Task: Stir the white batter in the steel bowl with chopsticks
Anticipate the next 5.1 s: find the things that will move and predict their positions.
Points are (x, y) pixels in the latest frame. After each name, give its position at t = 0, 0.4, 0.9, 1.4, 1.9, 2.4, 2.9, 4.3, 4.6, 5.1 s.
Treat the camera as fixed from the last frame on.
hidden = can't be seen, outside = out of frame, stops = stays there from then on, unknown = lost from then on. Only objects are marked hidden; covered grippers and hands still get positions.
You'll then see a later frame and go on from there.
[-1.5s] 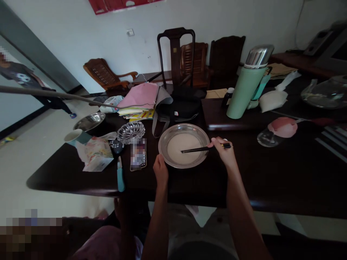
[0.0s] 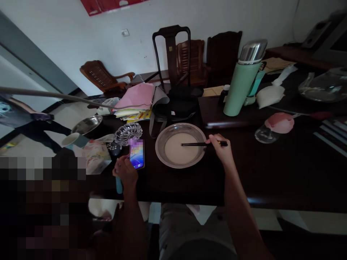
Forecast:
pair of black chopsticks: (204, 144) (203, 149) (205, 145) (200, 148) (204, 148) (202, 144) (199, 149) (205, 143) (203, 144) (198, 149)

